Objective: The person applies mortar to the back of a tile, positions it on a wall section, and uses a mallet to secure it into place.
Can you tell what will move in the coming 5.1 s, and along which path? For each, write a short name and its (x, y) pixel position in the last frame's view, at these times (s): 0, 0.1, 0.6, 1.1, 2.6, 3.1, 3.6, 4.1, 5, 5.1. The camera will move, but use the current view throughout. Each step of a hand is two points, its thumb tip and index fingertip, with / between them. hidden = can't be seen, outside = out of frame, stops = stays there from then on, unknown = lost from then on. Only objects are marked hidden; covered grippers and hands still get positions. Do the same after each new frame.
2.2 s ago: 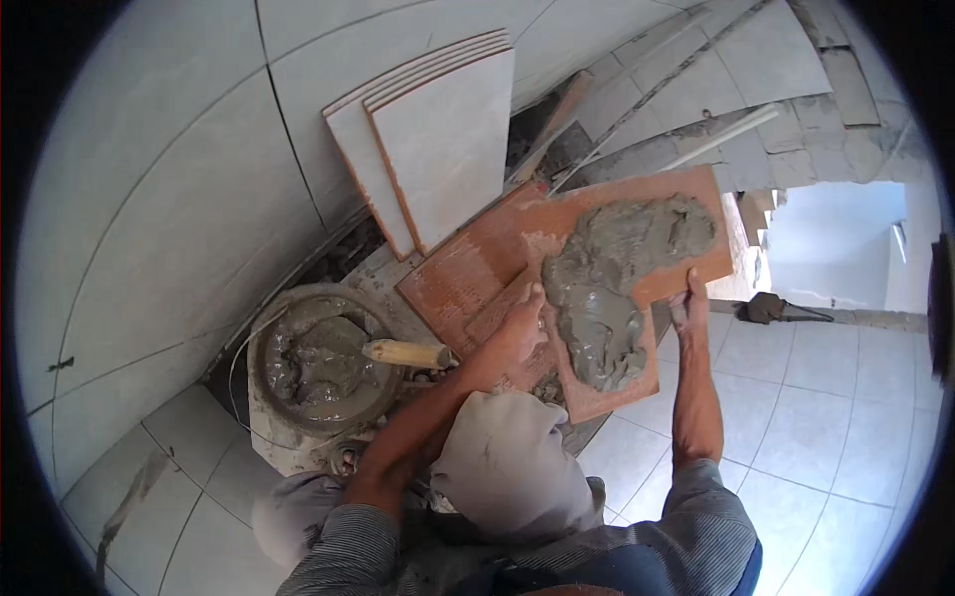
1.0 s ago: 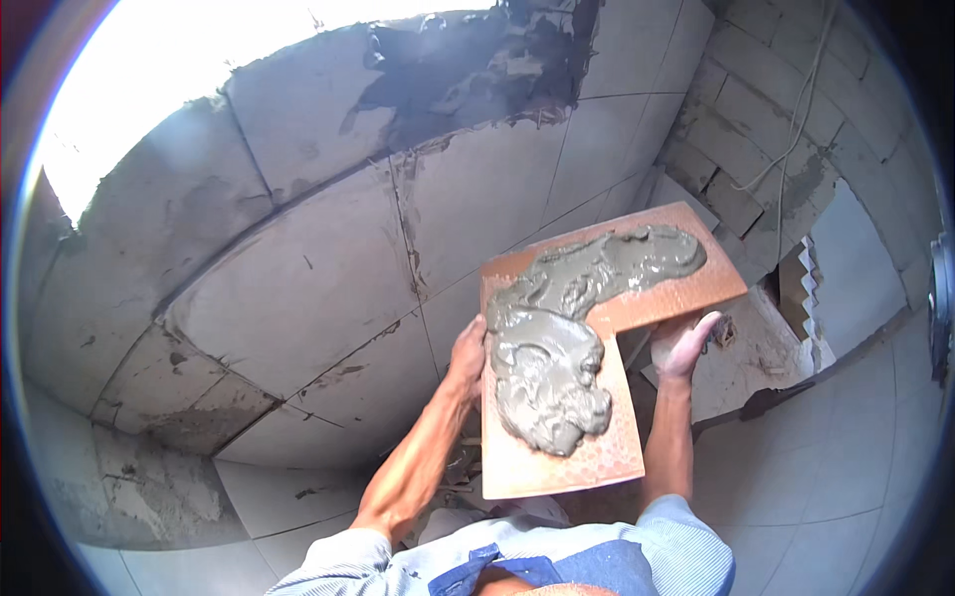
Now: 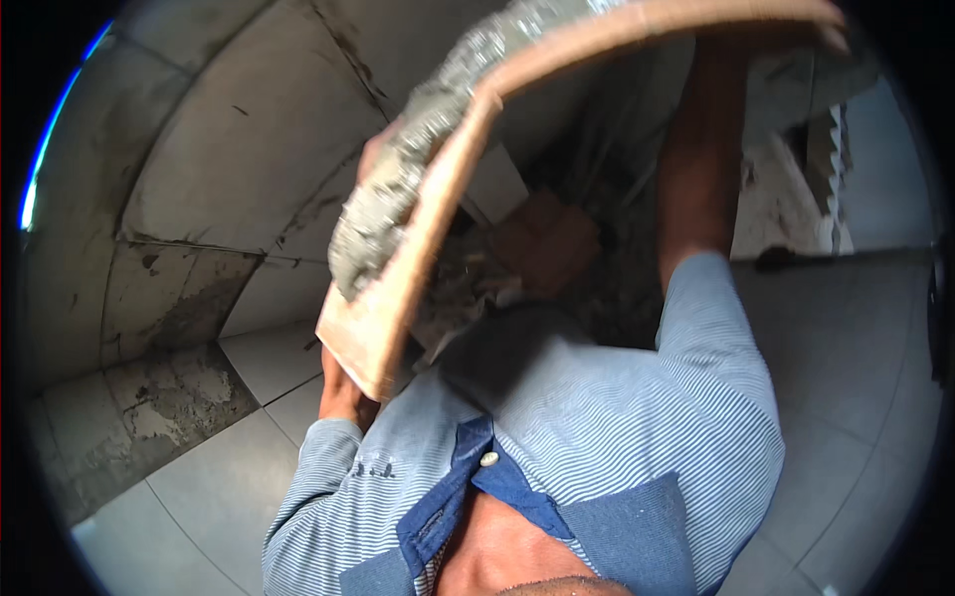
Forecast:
L-shaped ceramic tile with mortar: (455, 101) (458, 95) outside outside hidden hidden hidden hidden hidden hidden
left hand: (388, 115)/(419, 106) (360, 112)/(389, 98) (347, 46)/(373, 21) (277, 75)/(327, 22) outside outside outside outside outside outside
right hand: (837, 66)/outside (834, 87)/outside unknown

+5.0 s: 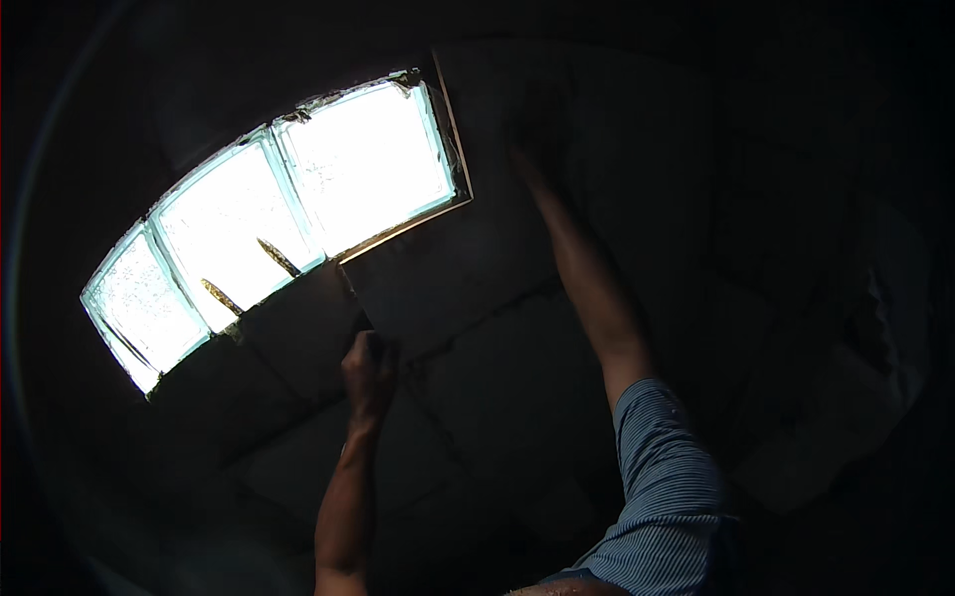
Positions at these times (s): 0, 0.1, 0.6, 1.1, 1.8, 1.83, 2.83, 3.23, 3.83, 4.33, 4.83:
L-shaped ceramic tile with mortar: (485, 228) (484, 228) (478, 226) (488, 221) (495, 225) (502, 216) (496, 225) (488, 228) stops
left hand: (391, 342)/(379, 342) (393, 342)/(380, 343) (390, 340)/(376, 341) (396, 341)/(384, 337) (394, 336)/(386, 329) (396, 336)/(389, 329) (397, 333)/(384, 338) (376, 314)/(360, 293) (377, 301)/(355, 249) (374, 300)/(347, 250) (382, 294)/(357, 262)
right hand: (505, 112)/(529, 82) (506, 115)/(530, 85) (480, 135)/(509, 92) (468, 112)/(500, 70) (463, 220)/(509, 162) (460, 220)/(504, 164) (417, 225)/(462, 169) (408, 218)/(432, 164) (403, 263)/(427, 208) unknown

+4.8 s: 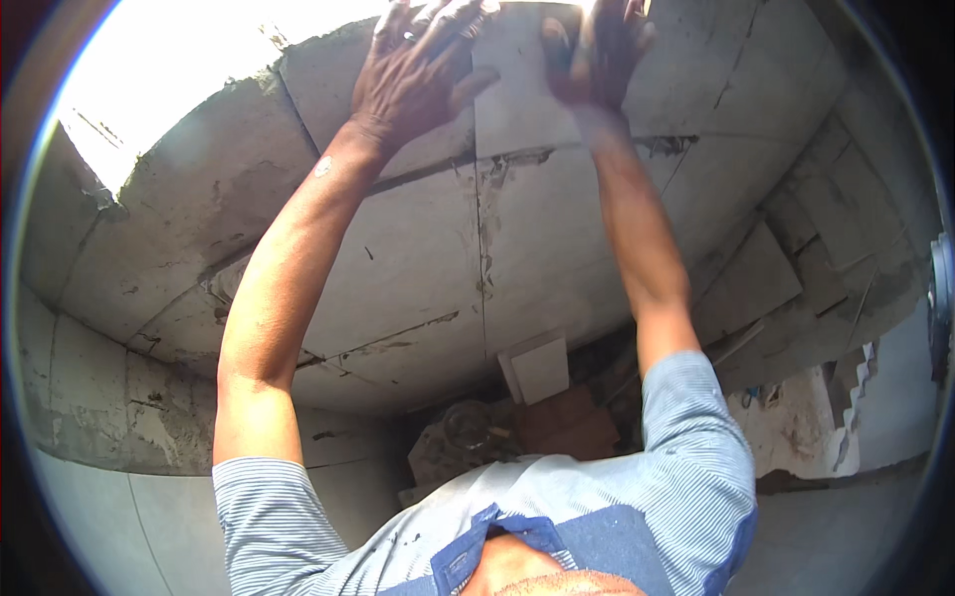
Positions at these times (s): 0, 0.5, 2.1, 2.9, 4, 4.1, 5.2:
left hand: (487, 76)/(465, 29) (473, 75)/(450, 25) (468, 84)/(472, 23) (458, 81)/(467, 16) (476, 82)/(482, 13) stops
right hand: (545, 20)/outside (554, 43)/(618, 0) (657, 57)/(707, 41) (687, 74)/(741, 73) (696, 72)/(750, 79) (709, 77)/(759, 86) (665, 59)/(718, 62)

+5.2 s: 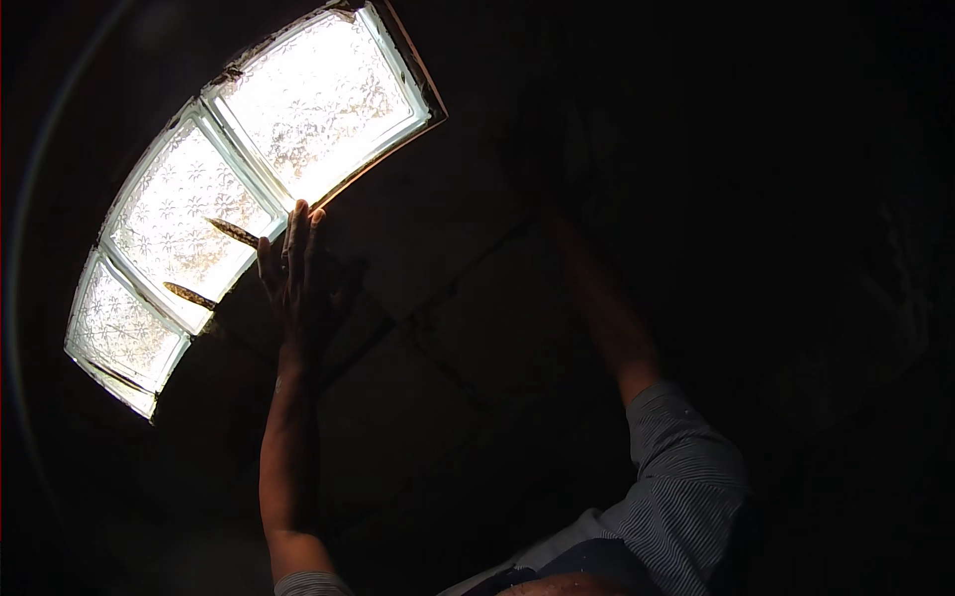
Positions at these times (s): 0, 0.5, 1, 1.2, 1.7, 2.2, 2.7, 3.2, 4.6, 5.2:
left hand: (358, 259)/(318, 210) (370, 252)/(328, 201) (369, 246)/(326, 195) (374, 255)/(329, 203) (369, 249)/(327, 198) (370, 253)/(326, 210) (376, 243)/(333, 192) (361, 252)/(326, 204) (350, 253)/(318, 206) (358, 252)/(325, 207)
right hand: (504, 122)/(555, 82) (510, 156)/(565, 98) (446, 176)/(482, 120) (437, 187)/(472, 127) (419, 194)/(463, 120) unknown

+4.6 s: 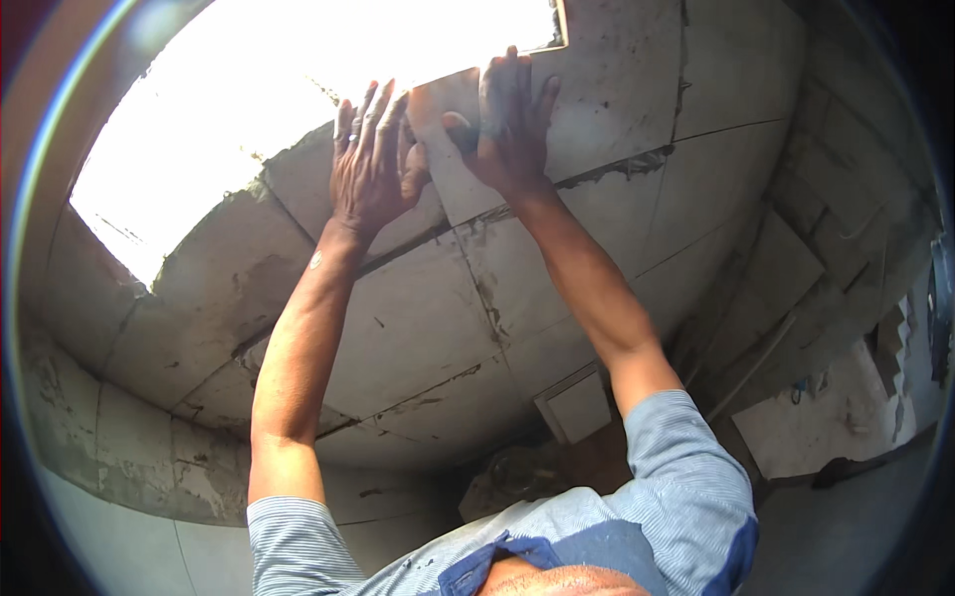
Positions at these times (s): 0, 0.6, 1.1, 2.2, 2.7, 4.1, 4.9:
left hand: (418, 151)/(403, 93) (427, 152)/(409, 96) (432, 153)/(408, 93) (426, 142)/(411, 90) (432, 147)/(414, 92) (434, 154)/(413, 92) (439, 153)/(418, 92)
right hand: (448, 122)/(499, 66) (505, 108)/(530, 77) (486, 118)/(543, 61) (468, 124)/(514, 61) (462, 123)/(507, 56) (539, 79)/(595, 27) (491, 98)/(541, 30)

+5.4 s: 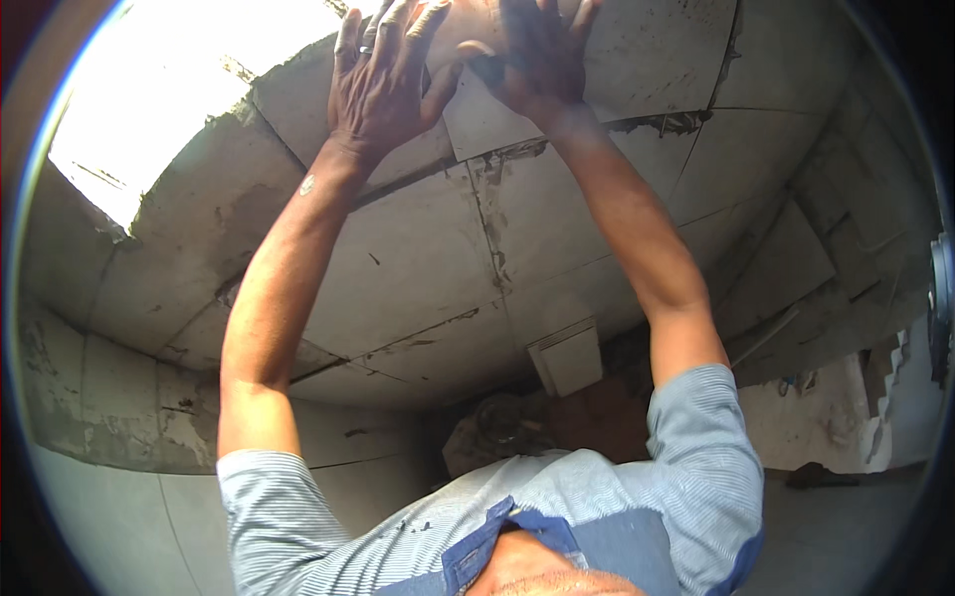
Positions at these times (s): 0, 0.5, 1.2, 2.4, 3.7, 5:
left hand: (456, 61)/outside (443, 70)/(417, 15) (456, 65)/(442, 4) (452, 83)/(433, 16) (427, 65)/(409, 35) (445, 64)/(423, 13)
right hand: (469, 42)/outside (490, 40)/outside (591, 15)/outside (605, 14)/outside (609, 38)/(674, 2) (639, 34)/(702, 2)

